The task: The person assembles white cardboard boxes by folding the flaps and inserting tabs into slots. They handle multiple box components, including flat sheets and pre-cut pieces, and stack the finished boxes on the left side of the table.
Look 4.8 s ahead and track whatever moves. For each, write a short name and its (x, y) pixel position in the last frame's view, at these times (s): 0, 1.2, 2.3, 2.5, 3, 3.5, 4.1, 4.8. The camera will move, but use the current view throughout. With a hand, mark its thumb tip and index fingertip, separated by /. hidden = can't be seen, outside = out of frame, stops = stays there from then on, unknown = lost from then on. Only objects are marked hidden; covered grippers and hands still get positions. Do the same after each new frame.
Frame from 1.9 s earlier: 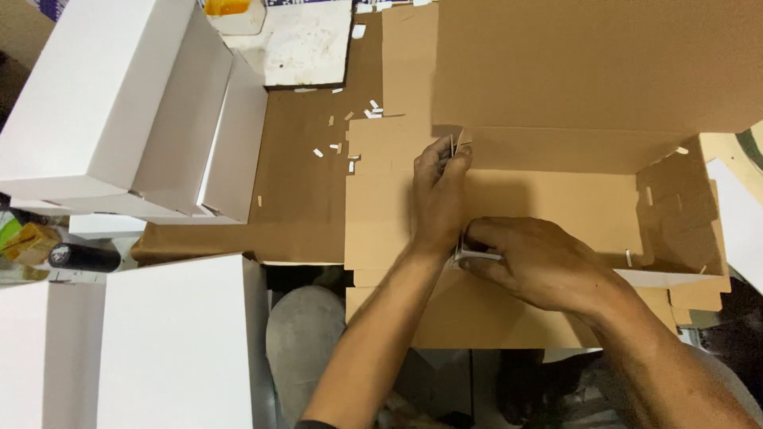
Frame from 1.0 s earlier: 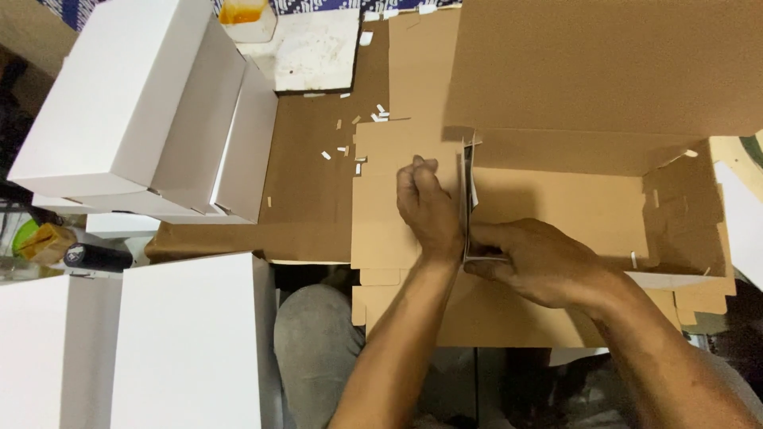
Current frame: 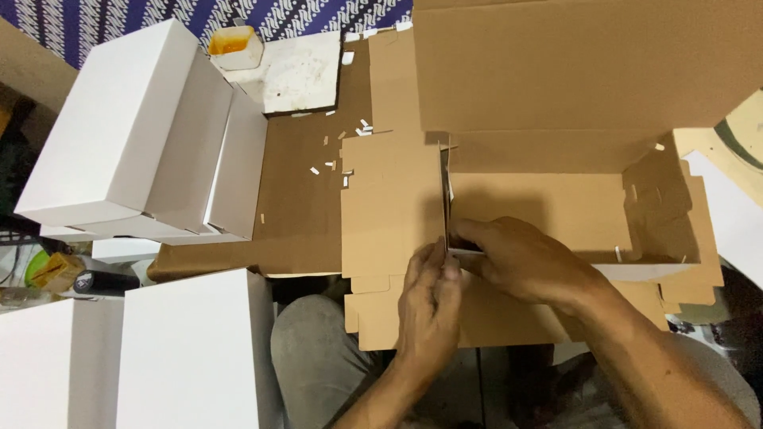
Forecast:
brown and white cardboard box with open lid: (552, 181) (566, 189) (471, 189) (471, 185) (467, 184) (472, 185) (485, 187) (475, 195)
left hand: (451, 267)/(451, 237) (482, 166)/(467, 146) (375, 167)/(378, 163) (386, 171)/(393, 169) (398, 166)/(377, 140) (385, 187)/(372, 160) (381, 196)/(368, 214) (357, 165)/(370, 194)
right hand: (452, 261)/(454, 262) (486, 201)/(467, 186) (591, 182)/(614, 221) (563, 184)/(571, 214) (559, 181)/(561, 184) (567, 180)/(567, 192) (658, 191)/(652, 202) (611, 215)/(633, 194)

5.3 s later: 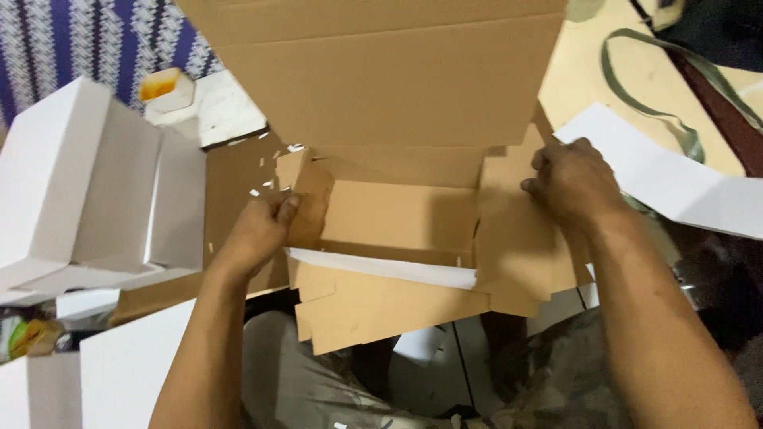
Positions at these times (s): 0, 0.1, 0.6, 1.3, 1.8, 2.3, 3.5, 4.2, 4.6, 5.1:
left hand: (295, 197)/(292, 223) (295, 197)/(298, 217) (455, 265)/(452, 209) (513, 295)/(513, 290) (507, 269)/(503, 268) (493, 211)/(479, 169) (493, 183)/(493, 162) (502, 188)/(493, 163) (483, 183)/(478, 154) (479, 166)/(471, 146)
right hand: (526, 182)/(537, 168) (521, 183)/(537, 170) (516, 210)/(528, 173) (517, 210)/(511, 205) (520, 214)/(522, 198) (525, 193)/(514, 190) (508, 164)/(500, 161) (510, 160)/(494, 150) (503, 164)/(497, 159) (477, 277)/(468, 252)

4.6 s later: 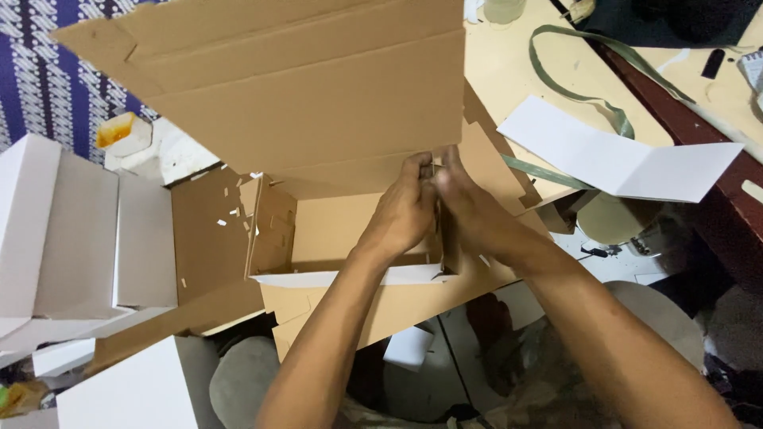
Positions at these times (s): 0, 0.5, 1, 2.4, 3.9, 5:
brown and white cardboard box with open lid: (355, 197) (348, 193) (347, 194) (348, 191) (349, 187) (348, 181)
left hand: (432, 184)/(427, 157) (428, 168)/(421, 151) (425, 166)/(425, 153) (428, 168)/(427, 151) (445, 172)/(434, 151) (437, 167)/(431, 148)
right hand: (438, 165)/(443, 160) (437, 275)/(427, 252) (448, 281)/(454, 273) (480, 256)/(479, 264) (446, 265)/(458, 192) (446, 209)/(447, 166)

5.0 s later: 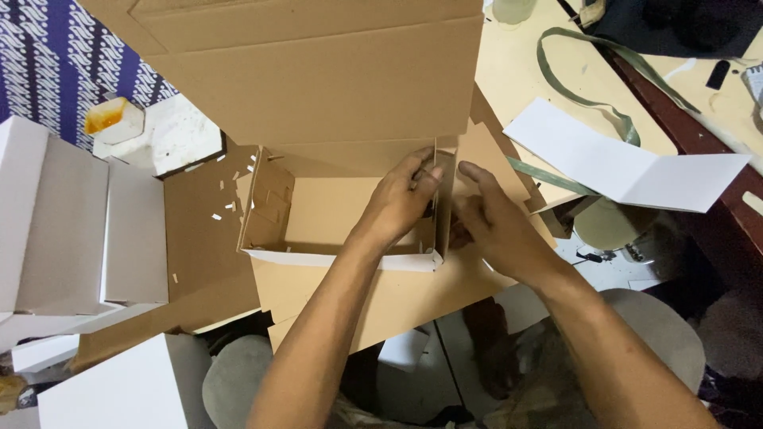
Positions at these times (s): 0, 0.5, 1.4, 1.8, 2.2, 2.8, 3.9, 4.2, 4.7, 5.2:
brown and white cardboard box with open lid: (353, 180) (355, 178) (345, 182) (343, 176) (341, 173) (340, 175) (330, 179) (323, 176) (335, 167) (340, 161)
left hand: (445, 168)/(438, 148) (448, 167)/(443, 149) (434, 164)/(419, 141) (430, 200)/(432, 191) (405, 230)/(432, 200) (420, 241)/(430, 188) (426, 240)/(421, 236) (394, 220)/(411, 218) (404, 227)/(414, 215) (399, 247)/(408, 230)
right hand: (455, 211)/(455, 167) (446, 182)/(441, 149) (437, 169)/(433, 178) (412, 234)/(418, 181) (412, 228)/(428, 177) (420, 256)/(425, 193) (412, 245)/(418, 187) (409, 246)/(420, 168) (426, 239)/(413, 188) (411, 235)/(416, 207)

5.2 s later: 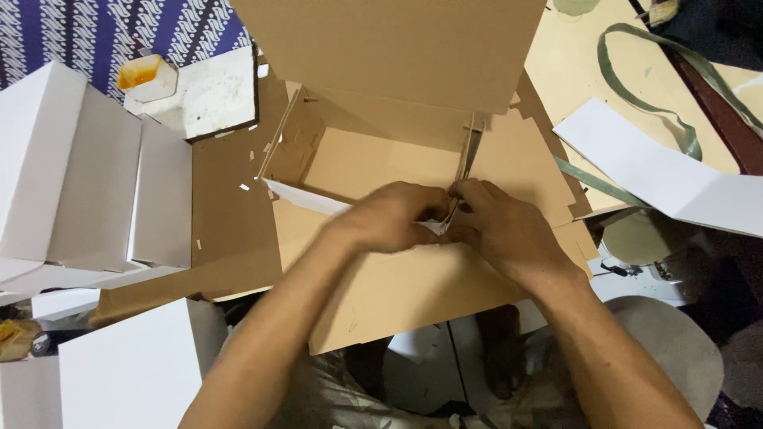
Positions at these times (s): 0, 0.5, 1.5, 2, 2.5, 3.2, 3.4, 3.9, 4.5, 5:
brown and white cardboard box with open lid: (384, 142) (361, 139) (414, 196) (405, 198) (407, 200) (408, 203) (407, 205) (409, 206) (404, 213) (398, 186)
left hand: (436, 238)/(446, 221) (428, 214)/(430, 212) (275, 199)/(255, 190) (318, 198)/(308, 175) (321, 193)/(329, 203) (311, 217)/(305, 224) (300, 210)/(309, 214) (308, 199)/(309, 213) (303, 243)/(303, 218) (311, 208)/(312, 186)
right hand: (450, 227)/(457, 199) (457, 235)/(449, 164) (517, 167)/(505, 167) (500, 165)/(522, 176) (490, 151)/(511, 170) (493, 157)/(510, 185) (496, 163)/(509, 193) (497, 164)/(509, 191) (488, 171)/(494, 191) (471, 200)/(450, 192)

